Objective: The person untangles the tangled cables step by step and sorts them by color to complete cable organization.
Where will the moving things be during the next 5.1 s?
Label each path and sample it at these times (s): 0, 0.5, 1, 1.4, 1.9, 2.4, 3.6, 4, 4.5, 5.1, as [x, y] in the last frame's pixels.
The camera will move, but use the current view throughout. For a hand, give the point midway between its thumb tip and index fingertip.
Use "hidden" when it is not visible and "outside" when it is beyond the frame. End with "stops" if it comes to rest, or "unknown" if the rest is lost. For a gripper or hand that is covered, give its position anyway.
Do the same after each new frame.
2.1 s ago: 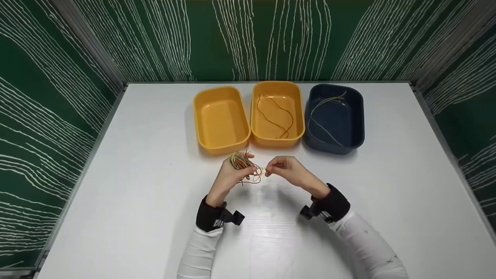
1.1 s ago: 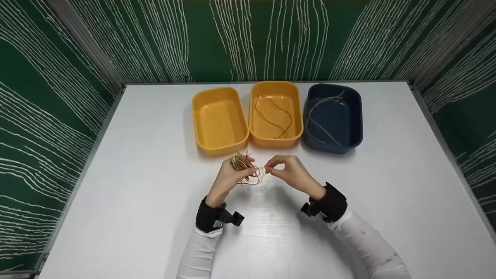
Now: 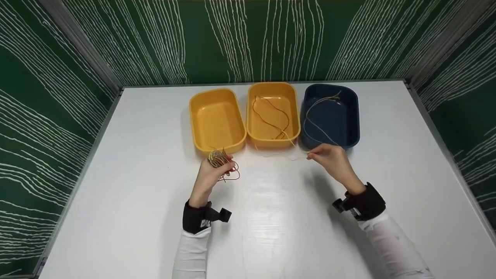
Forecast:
tangled bundle of colored cables: [220, 161] [221, 162] [225, 162] [226, 162] [228, 163] [230, 163] [236, 165] [243, 163] [250, 164] [253, 164]
yellow cable: [288, 155] [301, 144] [321, 129] [329, 124] [333, 123] [333, 128] [332, 135] stops
left hand: [242, 159] [244, 159] [247, 161] [249, 161] [251, 162] [253, 163] [259, 163] [266, 162] [273, 163] [275, 164]
right hand: [319, 154] [329, 150] [344, 137] [352, 132] [356, 129] [355, 132] [315, 141] [293, 159] [281, 168] [277, 170]

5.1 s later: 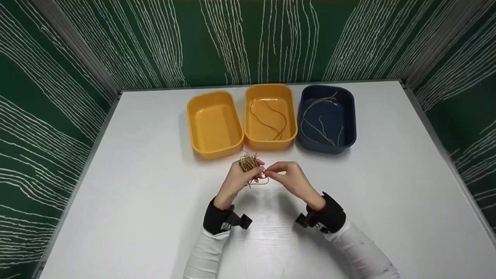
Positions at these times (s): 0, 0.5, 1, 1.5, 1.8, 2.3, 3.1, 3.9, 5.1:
tangled bundle of colored cables: [250, 166] [250, 167] [247, 168] [234, 166] [229, 164] [226, 163] [206, 161] [211, 161] [222, 163]
red cable: [264, 174] [266, 172] [267, 168] [278, 167] [285, 161] [289, 158] [313, 140] [302, 131] [277, 113]
left hand: [272, 166] [272, 167] [267, 167] [254, 163] [251, 162] [245, 159] [226, 154] [230, 156] [241, 159]
right hand: [275, 172] [279, 171] [284, 167] [297, 161] [302, 157] [312, 152] [340, 148] [329, 138] [294, 120]

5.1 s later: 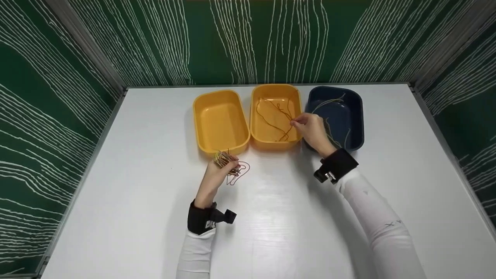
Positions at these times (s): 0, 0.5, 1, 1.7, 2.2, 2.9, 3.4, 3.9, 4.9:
tangled bundle of colored cables: [228, 163] [227, 163] [228, 163] [233, 164] [238, 166] [250, 172] [253, 174] [254, 175] [245, 171]
red cable: [284, 114] [279, 116] [277, 119] stops
yellow cable: hidden hidden hidden hidden hidden hidden [263, 166] [264, 170] [276, 163]
left hand: [247, 160] [247, 160] [248, 159] [253, 161] [257, 165] [269, 171] [273, 174] [272, 175] [263, 172]
right hand: [301, 121] [295, 123] [292, 127] [296, 133] [295, 146] [283, 164] [276, 167] [279, 168] [312, 153]

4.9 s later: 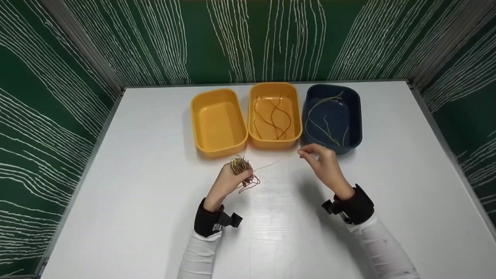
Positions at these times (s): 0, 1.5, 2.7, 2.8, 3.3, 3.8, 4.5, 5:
tangled bundle of colored cables: [243, 170] [240, 160] [224, 161] [224, 161] [202, 160] [203, 162] [221, 166] [228, 168]
yellow cable: [274, 162] [279, 165] [281, 160] [282, 160] [286, 158] [348, 118] [335, 117] [322, 115]
left hand: [261, 171] [260, 155] [242, 155] [241, 155] [217, 152] [220, 155] [238, 160] [246, 162]
right hand: [309, 151] [315, 161] [333, 160] [334, 159] [358, 154] [369, 151] [361, 147] [355, 144]

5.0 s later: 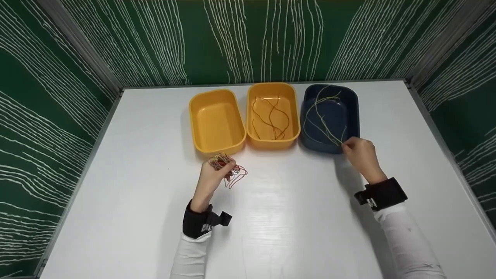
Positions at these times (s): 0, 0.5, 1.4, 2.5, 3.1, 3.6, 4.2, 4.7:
tangled bundle of colored cables: [226, 167] [230, 168] [240, 169] [256, 173] stops
yellow cable: hidden hidden hidden [260, 163] [268, 162] [277, 159] [285, 154] [291, 151]
left hand: [244, 161] [249, 163] [260, 167] [277, 175] [276, 175] [275, 177] stops
right hand: [353, 143] [355, 141] [334, 139] [273, 163] [284, 153] [301, 145] [315, 138] [326, 134]

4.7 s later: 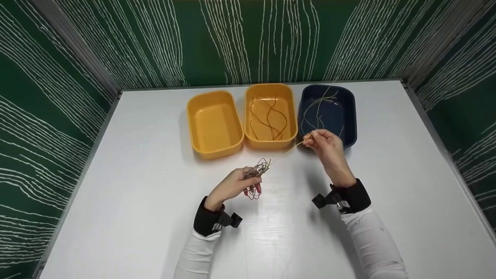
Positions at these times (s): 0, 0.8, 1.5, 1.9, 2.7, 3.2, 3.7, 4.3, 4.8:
tangled bundle of colored cables: [255, 174] [256, 172] [252, 169] [252, 169] [246, 168] [242, 169] [222, 166] [221, 167] [225, 167]
yellow cable: [288, 151] [295, 149] [290, 148] [289, 145] [294, 149] [298, 148] [311, 120] [324, 100] [325, 103]
left hand: [271, 180] [269, 180] [268, 174] [267, 175] [259, 171] [253, 172] [236, 167] [233, 168] [238, 168]
right hand: [323, 134] [331, 128] [331, 129] [327, 132] [342, 130] [355, 128] [369, 130] [378, 126] [375, 128]

